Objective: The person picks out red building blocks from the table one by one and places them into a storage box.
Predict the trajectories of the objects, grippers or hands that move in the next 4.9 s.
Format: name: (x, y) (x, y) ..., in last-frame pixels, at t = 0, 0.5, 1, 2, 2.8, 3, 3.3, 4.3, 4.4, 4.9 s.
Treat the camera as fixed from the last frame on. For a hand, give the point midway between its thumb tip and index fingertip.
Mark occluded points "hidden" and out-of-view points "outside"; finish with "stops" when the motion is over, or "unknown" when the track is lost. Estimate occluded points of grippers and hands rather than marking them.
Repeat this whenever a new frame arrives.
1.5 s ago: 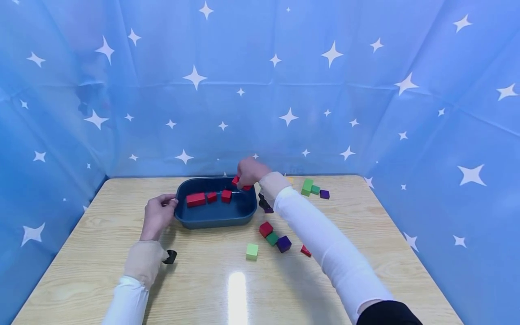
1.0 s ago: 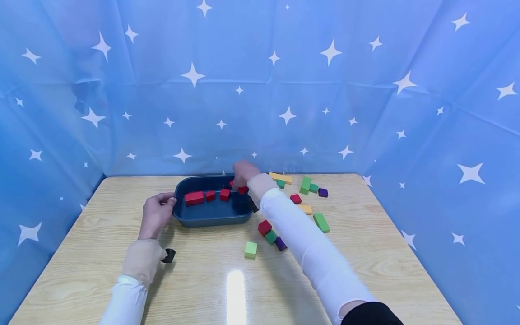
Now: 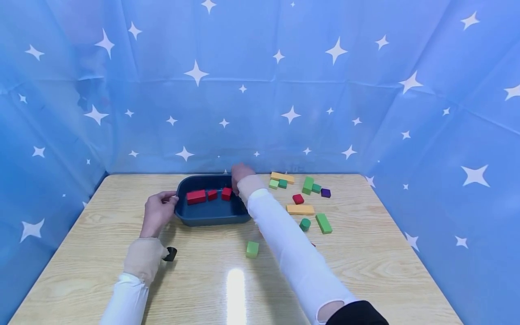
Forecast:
right hand: (243, 190) (243, 191) (242, 195) (229, 184) (264, 177) (277, 178) (286, 180) (300, 199) stops

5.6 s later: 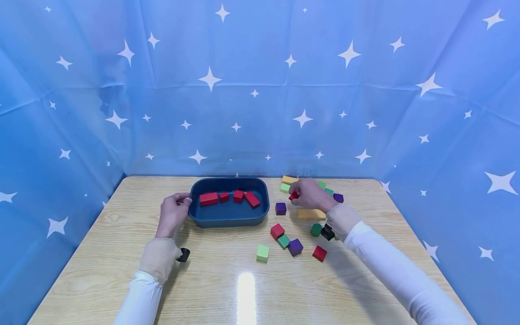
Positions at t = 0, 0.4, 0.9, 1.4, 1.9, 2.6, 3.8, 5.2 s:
small red cube: (294, 195) (282, 194) (262, 191) (240, 193) (224, 196) (206, 210) (206, 213) (206, 216)
right hand: (297, 199) (284, 199) (263, 197) (241, 199) (226, 204) (211, 216) (210, 215) (248, 192)

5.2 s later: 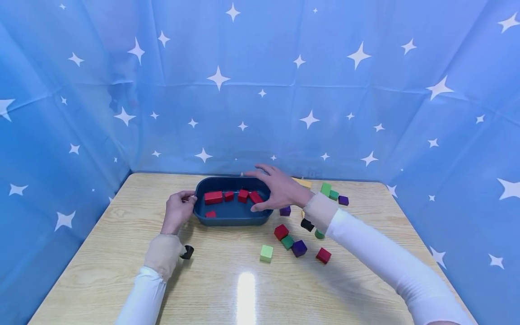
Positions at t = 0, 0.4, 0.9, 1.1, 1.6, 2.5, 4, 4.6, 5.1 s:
red cube: (281, 232) (281, 232) (281, 232) (281, 232) (281, 232) (282, 228) (275, 190) (254, 185) (238, 188)
right hand: (254, 191) (275, 199) (283, 211) (284, 216) (281, 227) (283, 234) (275, 196) (254, 191) (239, 196)

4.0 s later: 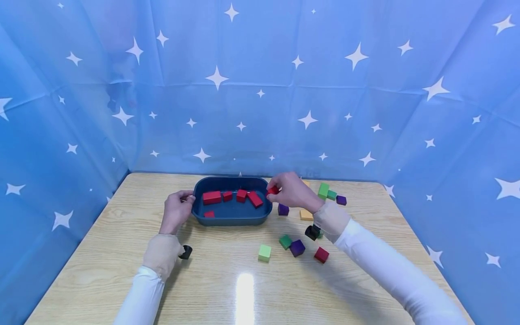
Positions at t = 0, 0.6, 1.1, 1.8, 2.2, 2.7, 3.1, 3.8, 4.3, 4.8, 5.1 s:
red cube: (273, 190) (253, 185) (236, 188) (225, 202) (219, 209) (220, 211) stops
right hand: (273, 196) (253, 191) (237, 196) (228, 210) (223, 217) (225, 218) (226, 214) (228, 201) (251, 192) (284, 200) (299, 206)

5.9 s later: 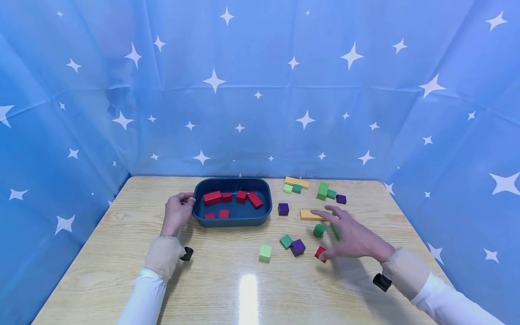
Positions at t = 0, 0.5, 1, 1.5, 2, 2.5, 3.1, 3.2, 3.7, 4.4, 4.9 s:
red cube: (321, 254) (321, 254) (321, 254) (324, 254) (323, 239) (312, 212) (286, 189) (281, 186) (258, 182) (238, 192) (237, 203)
right hand: (322, 233) (323, 251) (323, 259) (326, 259) (326, 244) (314, 218) (288, 195) (283, 192) (261, 189) (241, 198) (241, 210)

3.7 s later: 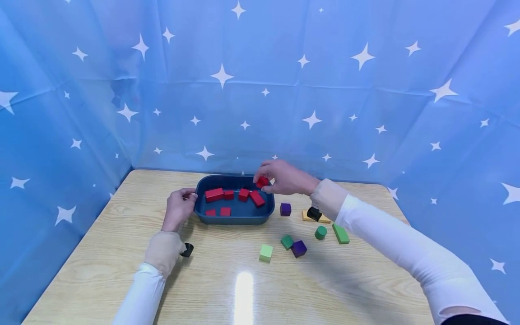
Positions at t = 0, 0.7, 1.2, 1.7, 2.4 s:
red cube: (262, 181) (241, 190) (239, 201) (239, 208) hidden
right hand: (265, 188) (244, 197) (244, 208) (244, 213) unknown

